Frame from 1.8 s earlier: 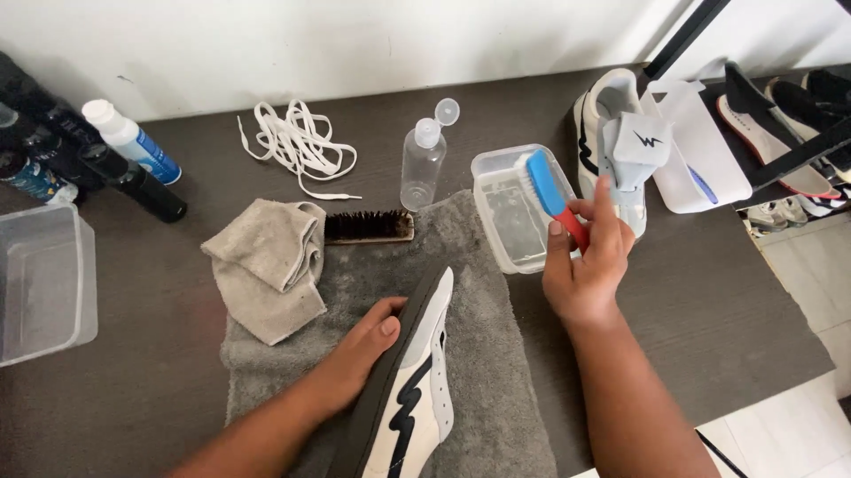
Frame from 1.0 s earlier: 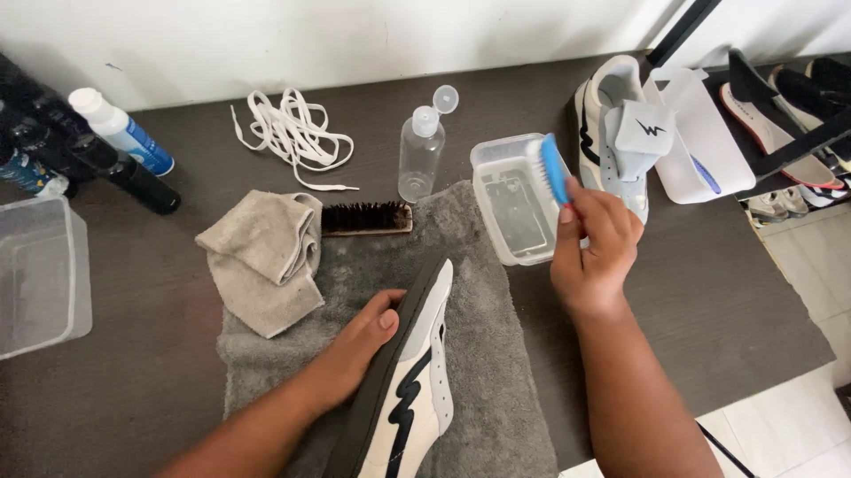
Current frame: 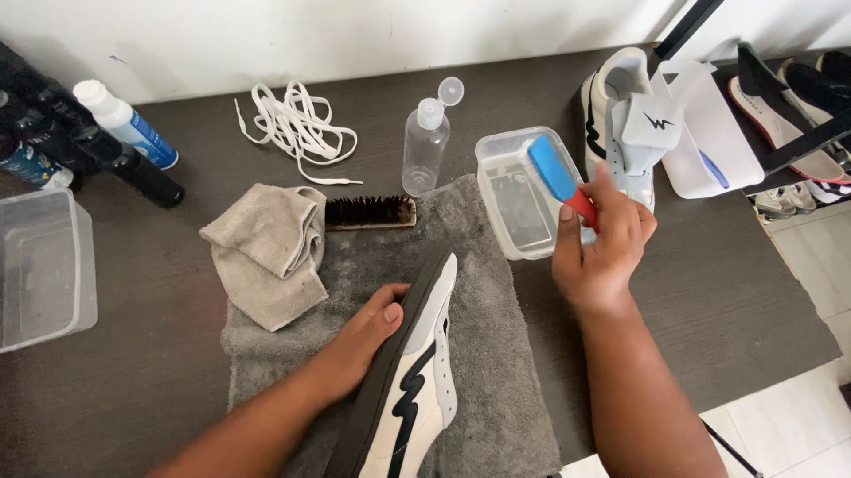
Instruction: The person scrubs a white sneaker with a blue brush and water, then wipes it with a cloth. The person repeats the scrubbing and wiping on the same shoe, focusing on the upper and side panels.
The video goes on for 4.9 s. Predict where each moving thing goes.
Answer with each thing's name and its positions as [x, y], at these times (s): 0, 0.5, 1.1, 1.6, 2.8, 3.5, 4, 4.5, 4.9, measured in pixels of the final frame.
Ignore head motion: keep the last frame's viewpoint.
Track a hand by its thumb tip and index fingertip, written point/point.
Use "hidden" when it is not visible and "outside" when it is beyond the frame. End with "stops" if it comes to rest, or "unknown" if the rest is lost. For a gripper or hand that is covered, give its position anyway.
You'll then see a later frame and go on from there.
right hand: [571, 208]/[574, 190] [567, 208]/[584, 180] [568, 205]/[594, 174] [566, 205]/[579, 178] [576, 208]/[581, 192] [581, 207]/[648, 173] [577, 206]/[577, 181] [574, 207]/[585, 178] [579, 207]/[587, 177]

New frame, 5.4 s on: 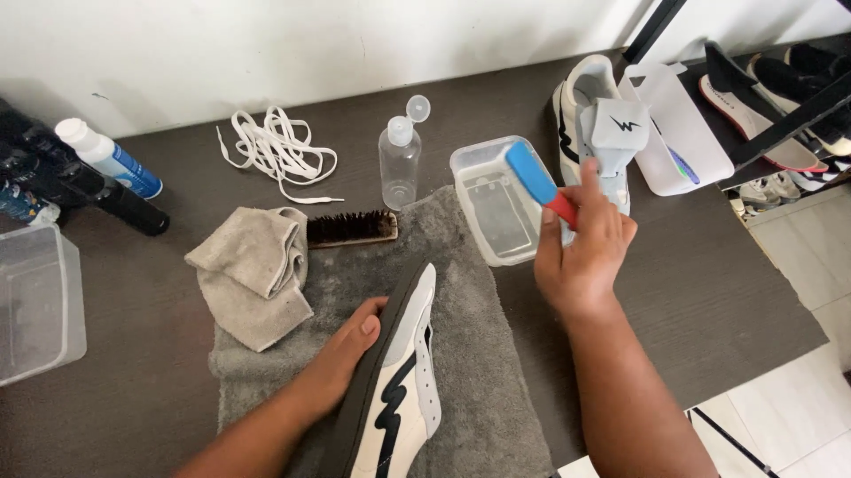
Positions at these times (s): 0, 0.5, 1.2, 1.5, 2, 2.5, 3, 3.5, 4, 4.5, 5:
right hand: [551, 212]/[562, 182] [548, 212]/[573, 175] [557, 208]/[586, 167] [555, 211]/[559, 183] [550, 210]/[566, 175] [556, 207]/[566, 175] [558, 207]/[574, 172] [553, 208]/[558, 179] [557, 210]/[568, 175] [557, 211]/[580, 174] [557, 207]/[568, 173]

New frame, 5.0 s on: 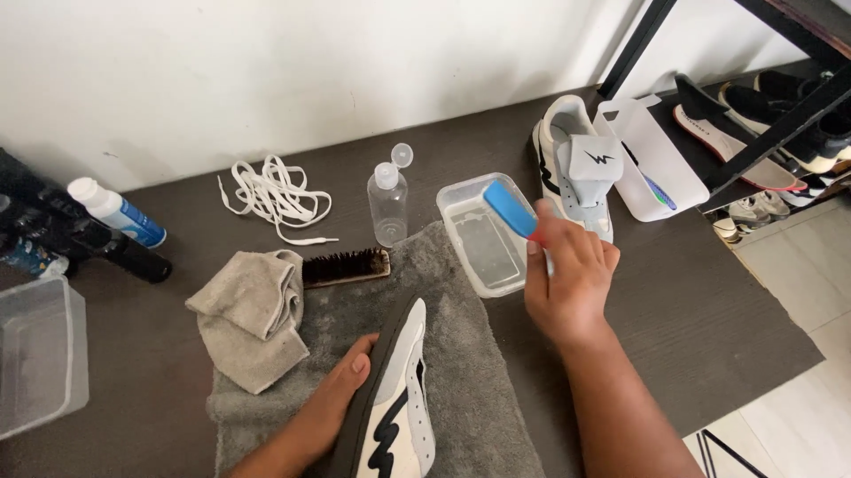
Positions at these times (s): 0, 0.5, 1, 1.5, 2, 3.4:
right hand: [537, 240]/[544, 209] [535, 242]/[539, 210] [536, 245]/[531, 224] [532, 241]/[536, 213] [534, 241]/[551, 207] [536, 244]/[539, 214]

